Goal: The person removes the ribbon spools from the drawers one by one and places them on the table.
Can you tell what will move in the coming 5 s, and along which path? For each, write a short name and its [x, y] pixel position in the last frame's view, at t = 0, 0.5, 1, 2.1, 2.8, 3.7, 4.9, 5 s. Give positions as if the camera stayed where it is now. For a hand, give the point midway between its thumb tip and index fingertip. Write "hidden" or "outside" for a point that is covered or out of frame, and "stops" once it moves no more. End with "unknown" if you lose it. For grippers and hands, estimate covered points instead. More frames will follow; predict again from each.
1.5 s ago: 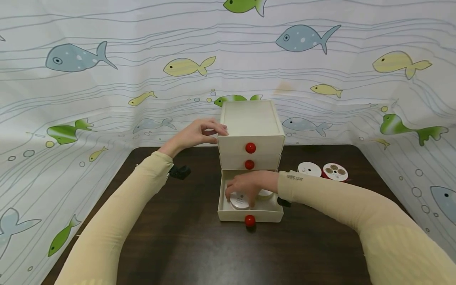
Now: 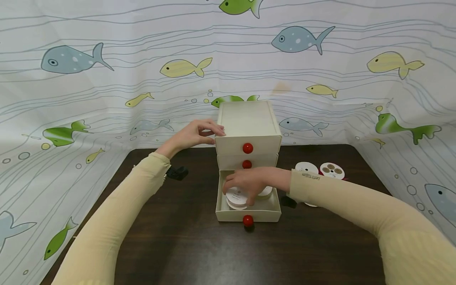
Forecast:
white spool of pale pink ribbon: [238, 197] [246, 193] [264, 186] [299, 171] [324, 168] [342, 178] [342, 194] [342, 195]
right hand: [232, 202] [241, 198] [258, 189] [292, 173] [315, 169] [334, 180] [335, 196] [334, 196]

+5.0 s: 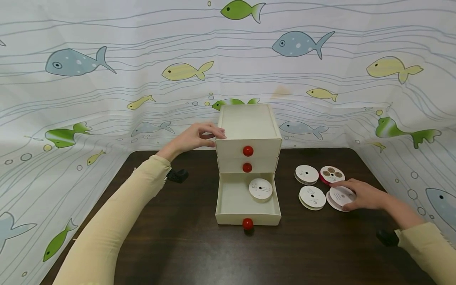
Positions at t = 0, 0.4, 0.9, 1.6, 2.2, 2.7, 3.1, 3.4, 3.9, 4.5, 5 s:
white spool of pale yellow ribbon: [260, 190] [260, 190] [260, 190] [260, 190] [260, 190] [260, 190] [259, 189] [258, 189] [250, 192] [237, 195] [236, 195]
right hand: [335, 199] [335, 199] [336, 200] [327, 182] [289, 180] [259, 192] [254, 194] [251, 197] [244, 199] [230, 200] [229, 201]

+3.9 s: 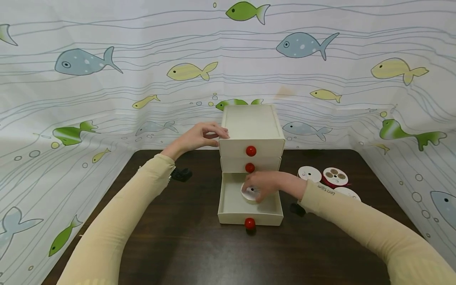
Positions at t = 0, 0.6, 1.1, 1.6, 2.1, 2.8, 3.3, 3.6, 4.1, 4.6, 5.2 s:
white spool of pale yellow ribbon: [252, 192] [239, 194] [239, 194] [238, 195] [238, 196] [245, 195] [264, 192] [277, 190] [294, 190] [309, 198] [317, 207]
right hand: [247, 199] [233, 200] [231, 201] [231, 202] [229, 201] [235, 199] [255, 196] [268, 193] [286, 192] [300, 201] [308, 211]

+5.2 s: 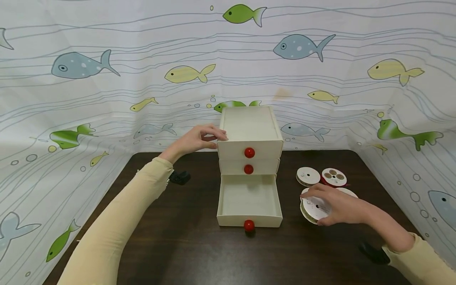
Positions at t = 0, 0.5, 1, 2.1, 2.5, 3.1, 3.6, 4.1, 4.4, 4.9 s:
white spool of pale yellow ribbon: [316, 208] [319, 217] [324, 225] stops
right hand: [307, 212] [310, 220] [314, 230] [315, 233] [316, 233] [316, 233] [309, 221] [276, 223] [255, 233] [249, 230]

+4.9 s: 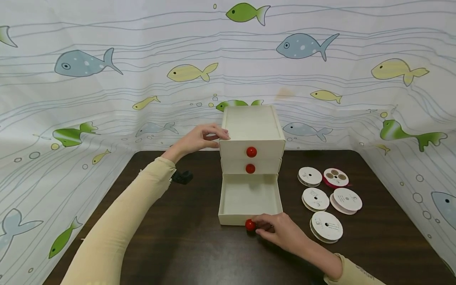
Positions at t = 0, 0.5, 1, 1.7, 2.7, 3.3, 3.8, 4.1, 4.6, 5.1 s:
cream drawer with red knob: [251, 207] [251, 205] [251, 198] [250, 188] [250, 180] stops
right hand: [250, 229] [249, 228] [249, 217] [248, 198] [247, 185] stops

